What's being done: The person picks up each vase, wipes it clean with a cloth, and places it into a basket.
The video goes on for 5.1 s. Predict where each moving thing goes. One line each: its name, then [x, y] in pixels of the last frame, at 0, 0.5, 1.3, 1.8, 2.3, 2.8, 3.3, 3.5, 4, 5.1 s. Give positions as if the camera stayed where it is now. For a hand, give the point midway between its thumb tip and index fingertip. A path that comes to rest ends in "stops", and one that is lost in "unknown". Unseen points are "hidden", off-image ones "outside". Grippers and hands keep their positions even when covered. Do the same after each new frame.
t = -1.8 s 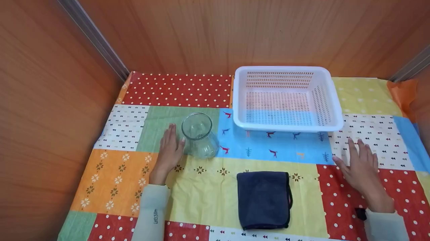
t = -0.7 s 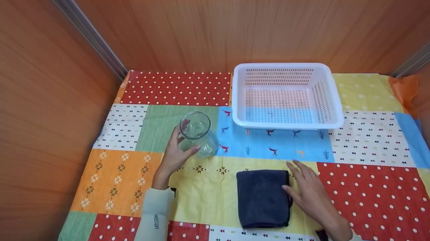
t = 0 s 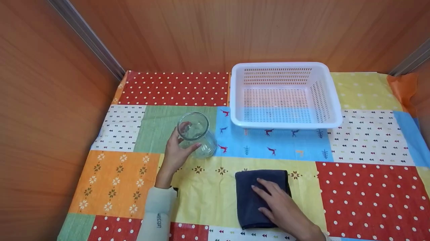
clear glass vase: [197, 135] [197, 135] [197, 135] [204, 137] [213, 140] [222, 143] [232, 147] [234, 148] [240, 150] [255, 155]
dark navy cloth: [263, 199] [263, 199] [263, 199] [263, 195] [264, 182] [265, 177] [267, 171] [266, 169] [267, 165] [273, 165]
left hand: [191, 133] [191, 133] [192, 134] [199, 135] [207, 138] [217, 142] [227, 145] [229, 147] [236, 150] [251, 155]
right hand: [251, 198] [250, 198] [254, 177] [262, 176] [268, 169] [270, 166] [273, 163] [272, 162] [270, 160] [273, 157]

